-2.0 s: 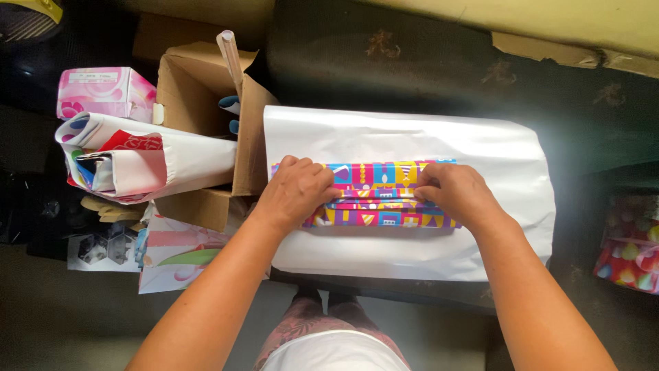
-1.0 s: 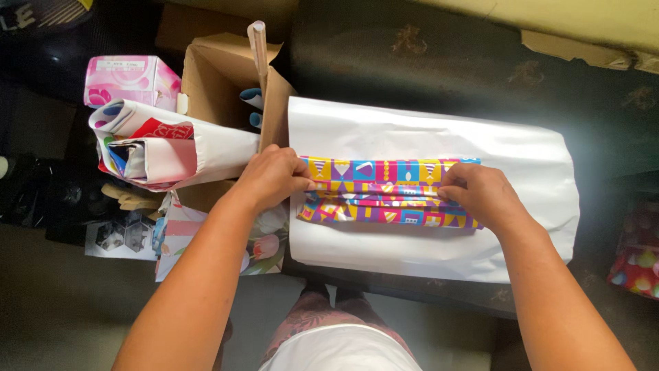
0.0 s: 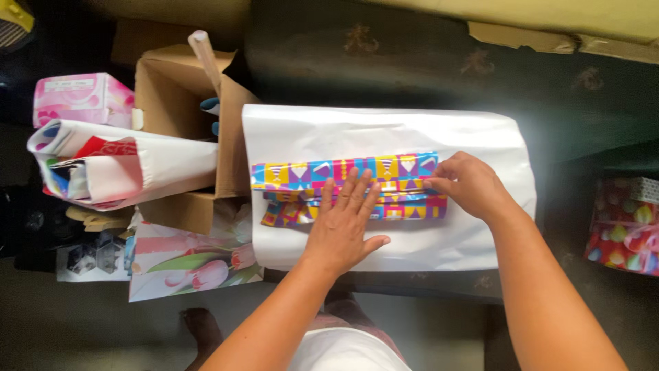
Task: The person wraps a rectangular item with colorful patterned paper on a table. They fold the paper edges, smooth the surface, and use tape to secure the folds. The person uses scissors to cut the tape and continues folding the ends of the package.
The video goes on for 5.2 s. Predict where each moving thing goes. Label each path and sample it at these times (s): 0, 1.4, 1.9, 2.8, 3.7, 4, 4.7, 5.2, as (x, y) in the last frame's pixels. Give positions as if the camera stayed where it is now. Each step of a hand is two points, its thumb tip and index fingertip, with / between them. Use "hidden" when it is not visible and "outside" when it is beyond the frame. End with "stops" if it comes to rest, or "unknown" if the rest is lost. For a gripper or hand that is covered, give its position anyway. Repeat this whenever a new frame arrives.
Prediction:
package in colorful patterned wrapping paper: (350, 190) (357, 198) (356, 196) (351, 194) (356, 207) (356, 201) (356, 206) (369, 214)
left hand: (388, 242)/(376, 185) (358, 233)/(326, 185) (358, 227)/(320, 183) (338, 215)/(322, 184) (333, 223)/(340, 179) (331, 218)/(340, 176) (337, 220)/(336, 182) (358, 235)/(357, 198)
right hand: (427, 185)/(437, 180) (384, 231)/(378, 196) (368, 229)/(381, 191) (400, 204)/(413, 179) (389, 214)/(417, 193) (384, 219)/(403, 197) (337, 246)/(364, 212) (399, 223)/(434, 189)

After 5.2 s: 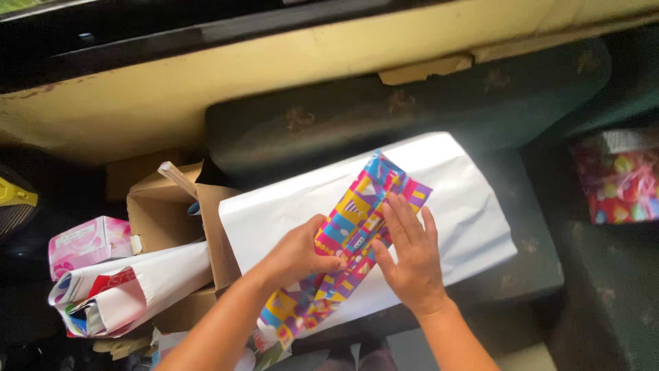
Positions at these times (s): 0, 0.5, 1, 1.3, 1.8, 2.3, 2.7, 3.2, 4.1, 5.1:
package in colorful patterned wrapping paper: (345, 245) (356, 247) (366, 253) (371, 251) (359, 243) (336, 224) (340, 221) (346, 217) (321, 214) (327, 216)
left hand: (343, 267)/(334, 235) (365, 269)/(341, 241) (379, 272)/(351, 252) (381, 272)/(356, 255) (369, 255)/(349, 236) (349, 231)/(325, 217) (352, 228)/(329, 213) (357, 229)/(335, 212) (319, 213)/(309, 204) (328, 214)/(316, 202)
right hand: (373, 243)/(387, 205) (374, 210)/(372, 186) (366, 188)/(399, 131) (357, 191)/(376, 153) (358, 173)/(387, 134) (379, 277)/(387, 267) (387, 272)/(391, 272) (387, 276)/(409, 224) (421, 273)/(430, 235) (435, 259)/(433, 241)

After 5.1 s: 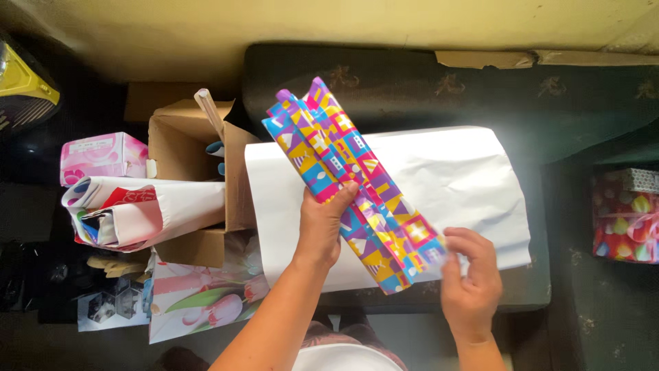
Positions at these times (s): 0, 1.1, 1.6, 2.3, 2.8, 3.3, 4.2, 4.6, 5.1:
package in colorful patterned wrapping paper: (351, 189) (375, 186) (360, 172) (386, 191) (314, 168) (314, 170) (343, 172) (329, 175) (343, 163)
left hand: (354, 186)/(341, 172) (391, 204)/(364, 179) (374, 186)/(347, 161) (400, 213)/(372, 180) (346, 183)/(313, 175) (360, 188)/(325, 178) (392, 196)/(379, 181) (360, 195)/(351, 181) (365, 195)/(358, 176)
right hand: (448, 256)/(452, 238) (394, 272)/(393, 244) (431, 299)/(416, 243) (400, 279)/(393, 260) (444, 247)/(477, 211) (396, 210)/(416, 177) (438, 195)/(416, 175) (418, 208)/(442, 171) (398, 233)/(418, 181)

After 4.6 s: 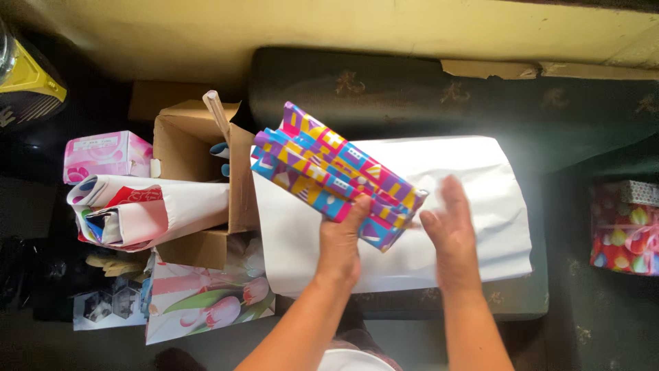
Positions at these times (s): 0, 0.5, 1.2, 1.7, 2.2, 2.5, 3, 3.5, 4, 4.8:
package in colorful patterned wrapping paper: (336, 176) (350, 165) (390, 176) (403, 189) (361, 175) (349, 210) (357, 215) (384, 238) (377, 251) (376, 254)
left hand: (366, 197)/(357, 184) (372, 198)/(364, 178) (397, 226)/(383, 186) (402, 243)/(387, 202) (378, 205)/(372, 186) (366, 212)/(351, 207) (377, 227)/(364, 217) (382, 213)/(349, 177) (386, 214)/(342, 172) (390, 221)/(354, 192)
right hand: (423, 213)/(447, 177) (401, 237)/(423, 186) (414, 258)/(401, 219) (401, 262)/(402, 220) (411, 255)/(411, 232) (422, 226)/(433, 205) (383, 243)/(392, 215) (378, 239)/(397, 194) (382, 226)/(387, 194) (370, 231)/(375, 198)

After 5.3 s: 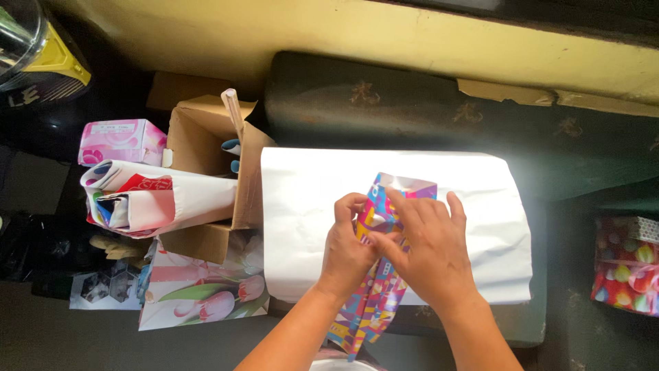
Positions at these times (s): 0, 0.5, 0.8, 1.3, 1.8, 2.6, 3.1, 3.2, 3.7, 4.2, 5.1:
package in colorful patterned wrapping paper: (381, 264) (381, 259) (380, 265) (381, 261) (383, 259) (374, 262) (368, 268) (366, 265) (368, 263) (372, 264) (374, 264)
left hand: (400, 235)/(365, 199) (398, 240)/(359, 189) (395, 235)/(360, 188) (391, 227)/(370, 192) (396, 227)/(377, 192) (392, 231)/(353, 181) (389, 236)/(361, 180) (387, 231)/(364, 187) (379, 222)/(364, 210) (384, 230)/(377, 213) (369, 206)/(354, 204)
right hand: (373, 239)/(389, 193) (402, 220)/(444, 172) (392, 207)/(402, 184) (401, 197)/(419, 182) (400, 199)/(416, 191) (396, 213)/(405, 171) (390, 213)/(387, 208) (390, 209)/(385, 205) (398, 194)/(395, 178) (393, 207)/(393, 203) (379, 200)/(378, 193)

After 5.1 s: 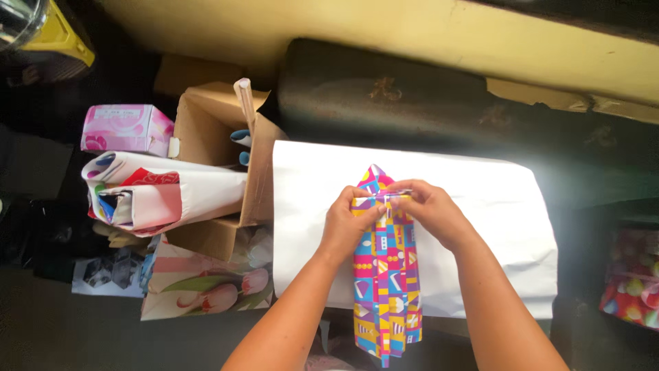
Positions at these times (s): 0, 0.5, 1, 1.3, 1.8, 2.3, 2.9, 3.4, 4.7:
left hand: (384, 206)/(368, 201) (387, 211)/(373, 202) (384, 212)/(378, 201) (385, 213)/(383, 194) (386, 211)/(384, 197) (386, 214)/(384, 202) (385, 211)/(383, 200) (381, 213)/(381, 199) (382, 211)/(377, 193)
right hand: (394, 199)/(392, 191) (395, 204)/(394, 203) (395, 187)/(398, 181) (391, 191)/(393, 182) (391, 194)/(398, 174) (381, 187)/(381, 183) (388, 184)/(384, 173) (383, 194)/(382, 178) (391, 200)/(377, 185)

